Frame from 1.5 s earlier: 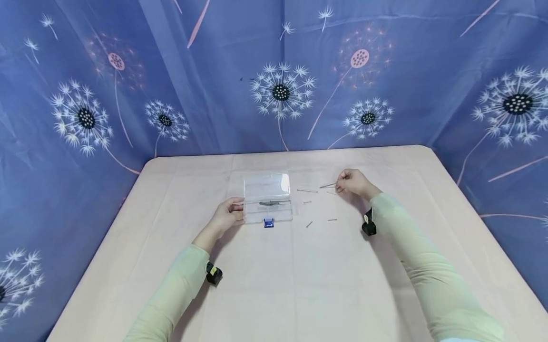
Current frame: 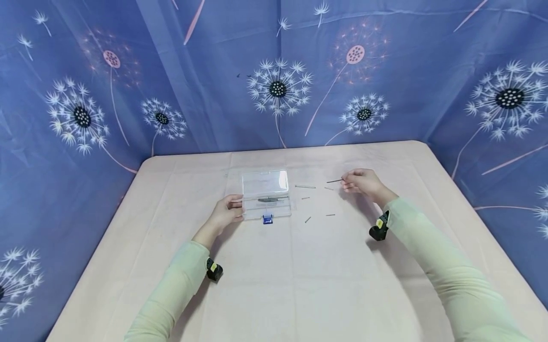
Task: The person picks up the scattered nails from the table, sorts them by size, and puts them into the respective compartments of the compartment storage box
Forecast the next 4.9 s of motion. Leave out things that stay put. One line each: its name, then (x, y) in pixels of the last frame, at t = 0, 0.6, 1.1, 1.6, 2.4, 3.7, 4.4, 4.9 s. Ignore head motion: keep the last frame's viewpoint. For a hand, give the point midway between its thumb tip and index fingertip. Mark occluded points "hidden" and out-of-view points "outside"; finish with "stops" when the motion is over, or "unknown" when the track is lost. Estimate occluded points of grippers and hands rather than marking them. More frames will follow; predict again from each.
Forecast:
long metal nail: (335, 181) (313, 183) (297, 186) (281, 191) (273, 197) hidden hidden hidden
right hand: (346, 178) (325, 181) (308, 182) (293, 187) (282, 193) (302, 201) (312, 221) (312, 220)

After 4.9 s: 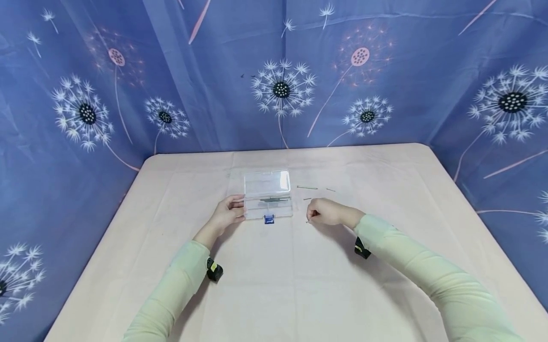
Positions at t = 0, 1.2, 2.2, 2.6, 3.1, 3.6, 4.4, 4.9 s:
short metal nail: (308, 220) (301, 207) (284, 204) hidden hidden hidden hidden hidden
right hand: (314, 221) (306, 205) (289, 202) (298, 203) (319, 204) (336, 211) (339, 217) (343, 214)

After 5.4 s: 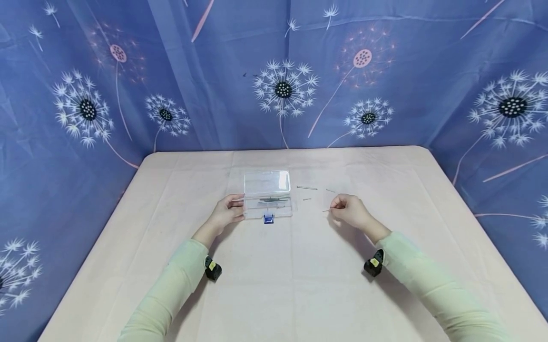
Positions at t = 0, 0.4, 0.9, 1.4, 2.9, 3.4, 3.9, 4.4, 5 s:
short metal nail: (326, 211) (311, 204) (296, 203) (286, 201) hidden hidden hidden hidden hidden
short metal nail: (307, 199) (307, 199) (307, 199) (307, 199) (307, 199) (307, 199) (308, 197) (297, 197) (287, 201)
right hand: (335, 211) (319, 204) (303, 203) (293, 203) (312, 199) (313, 200) (314, 198) (304, 199) (292, 203)

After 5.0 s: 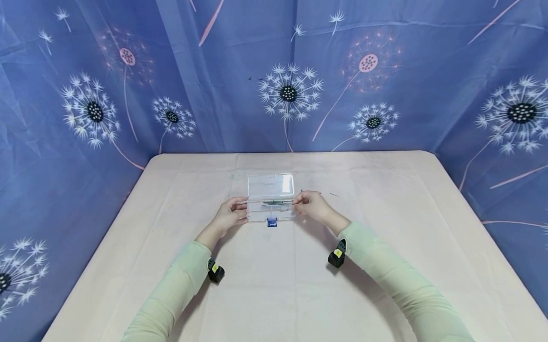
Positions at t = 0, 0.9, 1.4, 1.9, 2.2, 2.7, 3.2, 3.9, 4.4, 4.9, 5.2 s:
short metal nail: (333, 195) (333, 195) (333, 195) (333, 195) (333, 194) (334, 197) (327, 202) (305, 204) (290, 207) (288, 204) hidden
right hand: (296, 207) (322, 196) (338, 195) (338, 196) (339, 195) (340, 197) (336, 201) (312, 205) (297, 209) (296, 206) (306, 198)

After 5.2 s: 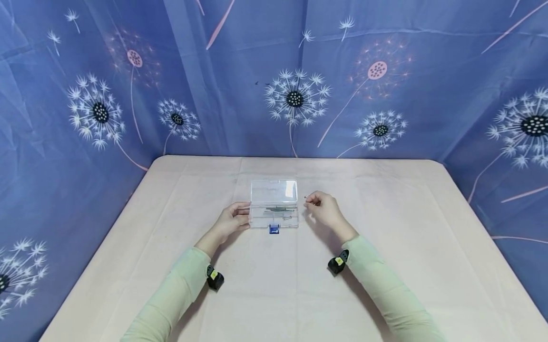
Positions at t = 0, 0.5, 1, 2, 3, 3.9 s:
long metal nail: (314, 199) (314, 199) (313, 200) (312, 204) (307, 200) (286, 204)
right hand: (310, 205) (325, 200) (325, 202) (326, 204) (323, 201) (298, 206)

